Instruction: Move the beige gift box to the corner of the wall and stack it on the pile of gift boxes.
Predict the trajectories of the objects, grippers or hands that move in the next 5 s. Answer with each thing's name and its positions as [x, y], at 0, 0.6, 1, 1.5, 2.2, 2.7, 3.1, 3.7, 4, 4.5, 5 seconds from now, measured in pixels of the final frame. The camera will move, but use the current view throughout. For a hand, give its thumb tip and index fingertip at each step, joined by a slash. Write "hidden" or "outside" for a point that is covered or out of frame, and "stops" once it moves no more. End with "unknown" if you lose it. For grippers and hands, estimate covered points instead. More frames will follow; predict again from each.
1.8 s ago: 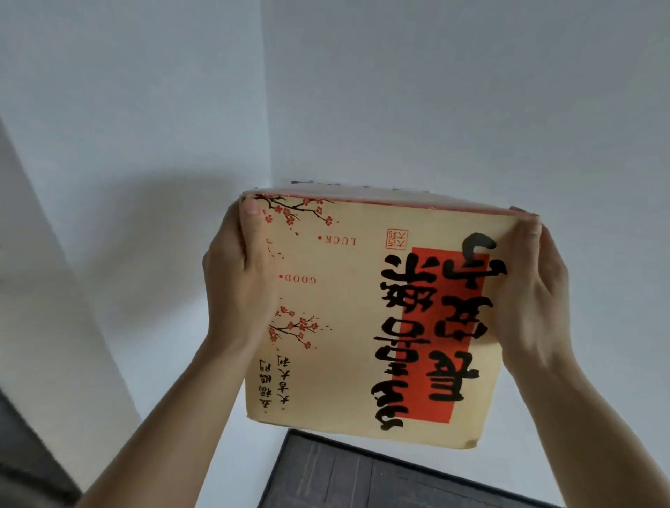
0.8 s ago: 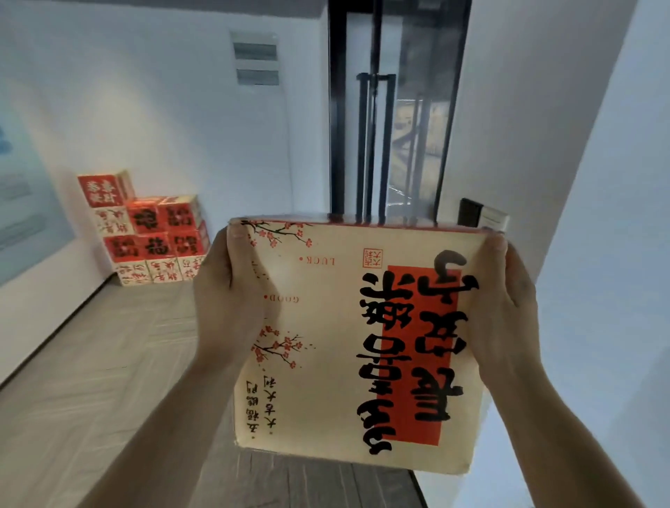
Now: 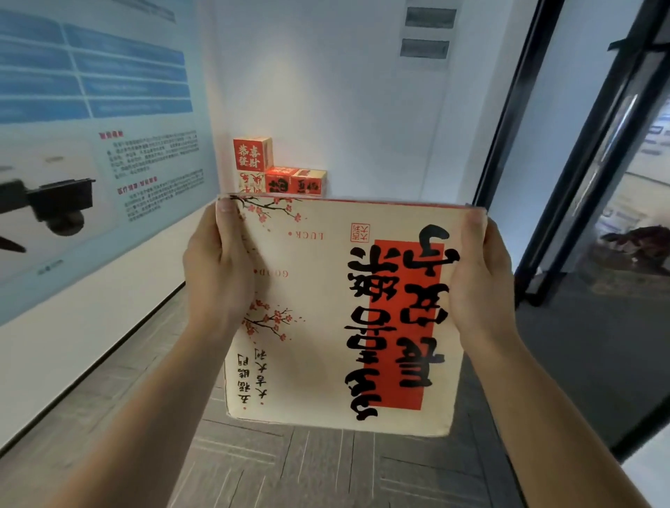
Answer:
beige gift box with red top and black calligraphy: [349, 314] [307, 164] [279, 147] [273, 134] [264, 122] [268, 121] [273, 114] [277, 124] [278, 130] [281, 137] [281, 138]
left hand: [216, 201]/[252, 212] [236, 132]/[248, 148] [237, 129]/[247, 139] [245, 121]/[251, 130] [246, 115]/[250, 122] [256, 114]/[258, 121] [261, 109]/[261, 117] [267, 128]/[266, 130] [268, 135]/[266, 135] [271, 141]/[268, 142] [268, 141]/[270, 147]
right hand: [483, 212]/[450, 219] [363, 136]/[352, 147] [325, 128]/[321, 137] [308, 124]/[304, 130] [288, 115]/[286, 121] [290, 116]/[291, 124] [292, 111]/[292, 118] [292, 127]/[294, 130] [294, 136]/[294, 137] [299, 146]/[298, 145] [301, 147]/[296, 148]

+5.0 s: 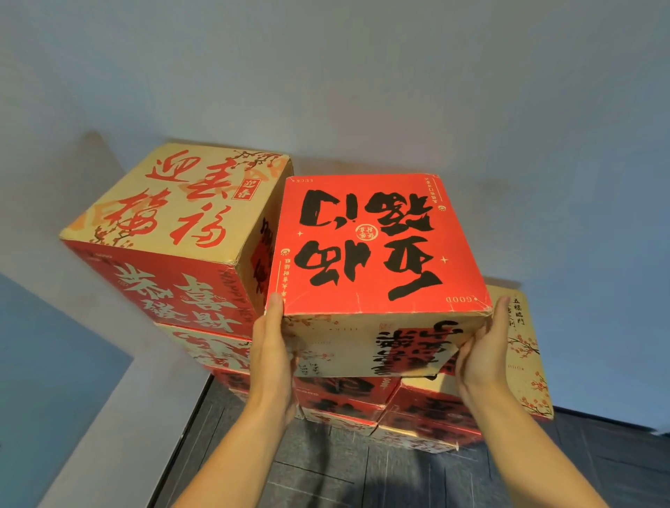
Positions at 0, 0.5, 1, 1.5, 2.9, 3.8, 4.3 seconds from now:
beige gift box with red top and black calligraphy: [377, 274] [363, 272] [339, 267] [333, 261] [357, 286] [357, 286] hidden
left hand: [274, 293]/[288, 294] [244, 298]/[255, 300] [256, 277]/[260, 286] [239, 262]/[240, 274] outside/[311, 11] outside unknown
right hand: [501, 300]/[456, 294] [472, 314]/[440, 303] [448, 309]/[427, 301] [433, 304]/[413, 294] outside/[595, 45] unknown

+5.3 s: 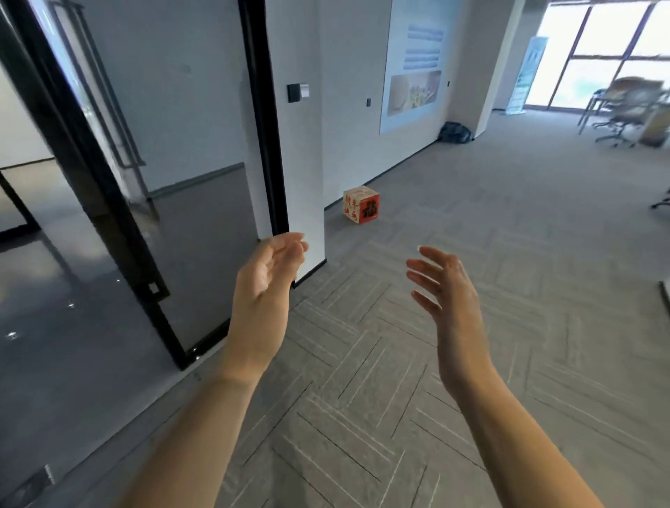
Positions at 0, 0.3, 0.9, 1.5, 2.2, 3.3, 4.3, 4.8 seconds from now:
beige gift box with red calligraphy: [361, 204] [361, 204] [361, 204] [361, 204] [361, 204] [361, 204] [361, 201] [356, 148]
left hand: [294, 240]/[305, 237] [361, 180]/[364, 182] [393, 118]/[394, 121] [413, 101]/[411, 103] [396, 88]/[394, 91] [361, 119]/[358, 124] [355, 191]/[355, 194] [355, 137]/[353, 139]
right hand: [457, 258]/[418, 249] [456, 186]/[435, 188] [452, 124]/[442, 127] [458, 102]/[449, 106] [429, 83]/[422, 90] [380, 114]/[376, 119] [369, 186]/[370, 189] [368, 133]/[368, 137]

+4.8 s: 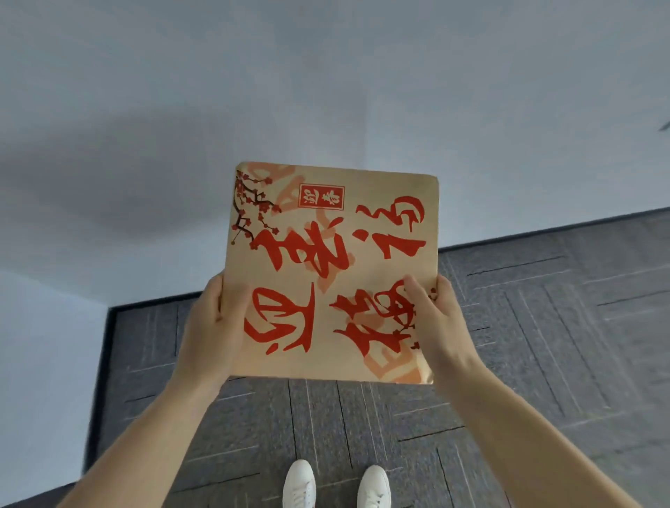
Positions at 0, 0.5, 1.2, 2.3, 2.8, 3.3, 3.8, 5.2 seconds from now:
beige gift box with red calligraphy: [333, 272] outside hidden hidden hidden hidden hidden hidden

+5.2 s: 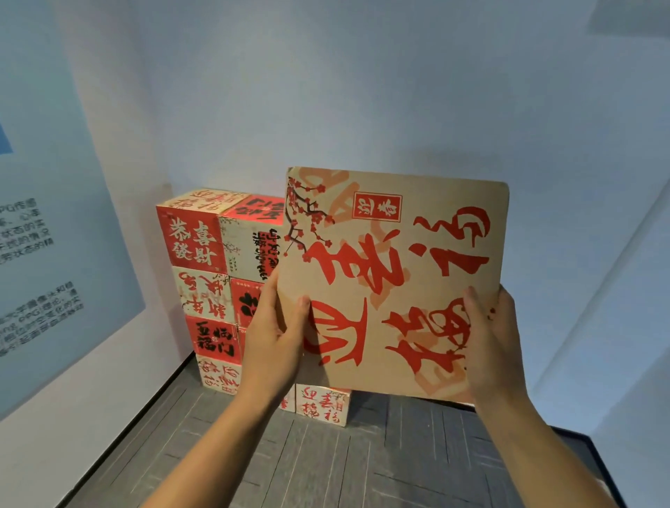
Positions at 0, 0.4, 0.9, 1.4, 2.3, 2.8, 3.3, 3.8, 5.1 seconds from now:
beige gift box with red calligraphy: [389, 285] [367, 224] [348, 223] [339, 236] [333, 244] stops
left hand: [305, 296]/[290, 265] [318, 236]/[310, 221] [311, 248]/[305, 232] [302, 265]/[298, 255] [287, 258]/[293, 268] [286, 255]/[293, 262] [285, 260]/[293, 271] [286, 263]/[291, 275] [294, 256]/[287, 264]
right hand: [476, 290]/[478, 275] [420, 221]/[420, 225] [397, 221]/[381, 232] [383, 245]/[370, 247] [364, 266]/[355, 264] [363, 262]/[353, 259] [361, 267]/[351, 266] [368, 262]/[360, 269] [365, 256]/[354, 256]

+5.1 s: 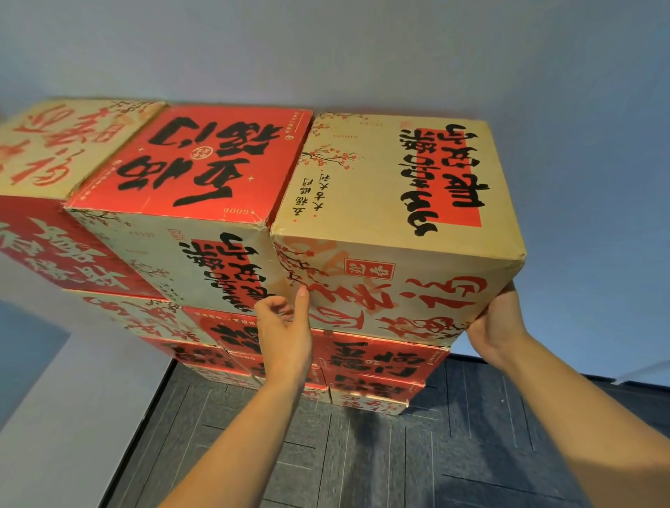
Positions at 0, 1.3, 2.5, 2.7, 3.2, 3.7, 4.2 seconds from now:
beige gift box with red calligraphy: [398, 228] hidden hidden hidden hidden hidden [307, 272]
left hand: [302, 287]/[289, 299] [299, 385]/[310, 386] [276, 381]/[281, 374] [270, 380]/[273, 374] [251, 375]/[256, 372] [242, 363]/[237, 359] [223, 346]/[235, 346]
right hand: [489, 265]/[458, 268] [419, 395]/[406, 393] [385, 388]/[377, 382] [376, 388]/[369, 382] [357, 384]/[350, 376] [362, 367]/[360, 360] [351, 378]/[339, 374]

